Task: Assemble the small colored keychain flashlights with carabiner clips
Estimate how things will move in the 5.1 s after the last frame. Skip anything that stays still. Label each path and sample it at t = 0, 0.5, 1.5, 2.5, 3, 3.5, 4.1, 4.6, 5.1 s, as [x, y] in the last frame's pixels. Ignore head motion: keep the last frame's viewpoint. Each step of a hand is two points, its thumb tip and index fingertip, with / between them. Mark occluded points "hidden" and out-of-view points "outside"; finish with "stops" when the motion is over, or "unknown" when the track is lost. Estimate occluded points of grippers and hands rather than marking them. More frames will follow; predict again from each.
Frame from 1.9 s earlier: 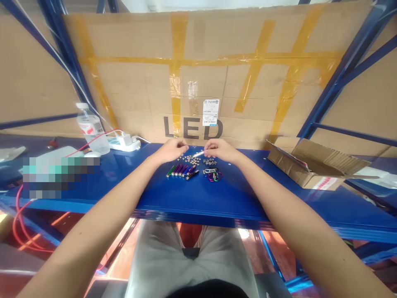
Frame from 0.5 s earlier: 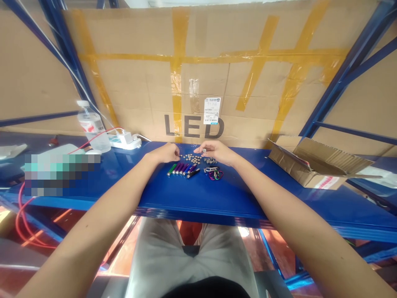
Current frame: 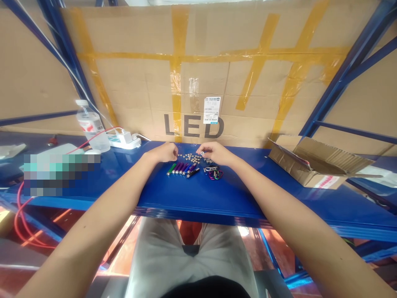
left hand: [174, 159]/[176, 159] [176, 158]/[174, 159] [203, 152]/[205, 153] [198, 151]/[204, 150] [199, 148]/[200, 148] [197, 147]/[200, 148] [199, 148]/[200, 148] [203, 149]/[202, 149] [197, 149]/[201, 149]
right hand: [202, 155]/[199, 156] [202, 155]/[198, 157] [201, 154]/[200, 154] [202, 154]/[199, 153] [204, 148]/[196, 148] [205, 147]/[201, 147] [204, 150]/[202, 147] [203, 152]/[204, 148] [203, 147]/[198, 151]

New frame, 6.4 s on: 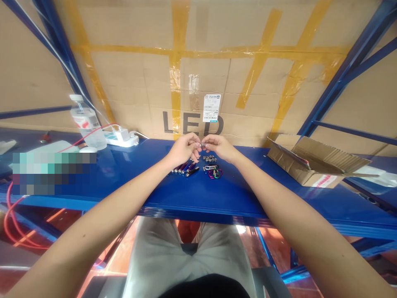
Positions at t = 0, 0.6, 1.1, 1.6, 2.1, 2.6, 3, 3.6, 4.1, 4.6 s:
silver mini flashlight body: [203, 144] [202, 144] [204, 146] [202, 145] [204, 141] [203, 145] [203, 145] [205, 147] [204, 147] [209, 158]
left hand: [202, 144]/[200, 145] [199, 143]/[200, 144] [200, 142]/[201, 144] [197, 145]/[201, 147] [196, 145]/[197, 144] [201, 143]/[202, 144] [202, 144]/[203, 145] [204, 144]/[205, 146] [202, 144]/[203, 146] [196, 156]/[201, 158]
right hand: [204, 147]/[202, 144] [203, 146]/[202, 144] [203, 148]/[204, 145] [203, 146]/[198, 147] [204, 144]/[203, 142] [204, 150]/[203, 147] [204, 149]/[203, 146] [204, 149]/[205, 145] [205, 149]/[204, 146] [212, 161]/[207, 162]

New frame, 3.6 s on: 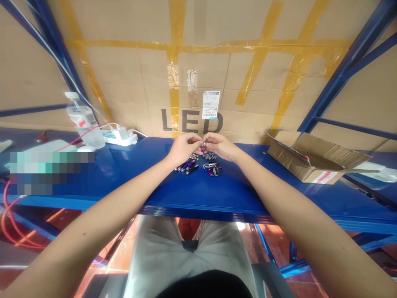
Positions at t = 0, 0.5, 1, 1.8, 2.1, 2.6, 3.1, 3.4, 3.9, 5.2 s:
silver mini flashlight body: [204, 145] [203, 144] [209, 156] [213, 142] [211, 143] [207, 144] [207, 144] [208, 145] [208, 142] [210, 142]
left hand: [203, 142]/[205, 143] [201, 142]/[202, 143] [195, 153]/[200, 156] [197, 155]/[202, 157] [195, 157]/[199, 162] [205, 142]/[207, 144] [204, 144]/[208, 145] [204, 145]/[208, 144] [204, 148]/[208, 146] [195, 144]/[198, 143]
right hand: [204, 147]/[204, 143] [204, 147]/[204, 144] [211, 158]/[206, 160] [217, 149]/[214, 144] [213, 150]/[212, 144] [210, 150]/[209, 145] [207, 150]/[207, 145] [206, 150]/[208, 145] [208, 148]/[208, 144] [210, 146]/[211, 142]

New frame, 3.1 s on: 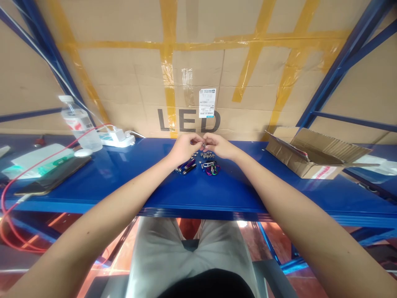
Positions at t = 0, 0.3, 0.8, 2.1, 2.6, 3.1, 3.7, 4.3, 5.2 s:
left hand: [201, 143]/[205, 144] [201, 144]/[205, 143] [201, 147]/[205, 145] [192, 143]/[195, 142] [193, 144]/[196, 142] [197, 171]/[200, 171] [198, 158]/[200, 157] [199, 147]/[201, 148] [203, 150]/[206, 152]

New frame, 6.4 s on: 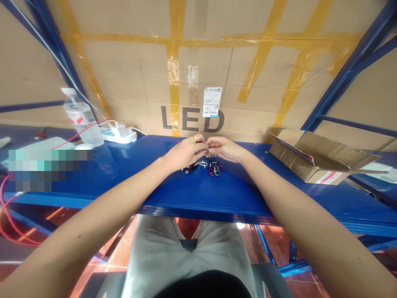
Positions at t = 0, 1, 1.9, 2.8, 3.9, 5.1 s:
left hand: [207, 151]/[209, 152] [194, 146]/[198, 148] [194, 155]/[195, 157] [203, 145]/[205, 148] [202, 147]/[203, 151] [195, 144]/[199, 146]

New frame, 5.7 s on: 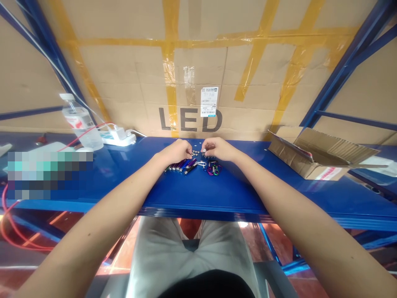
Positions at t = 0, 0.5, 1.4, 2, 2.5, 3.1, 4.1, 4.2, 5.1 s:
right hand: [205, 155]/[203, 151] [205, 156]/[203, 152] [206, 150]/[207, 145] [206, 152]/[205, 147] [201, 153]/[202, 147] [200, 154]/[201, 148] [200, 153]/[200, 147] [200, 153]/[200, 147] [196, 149]/[202, 141]

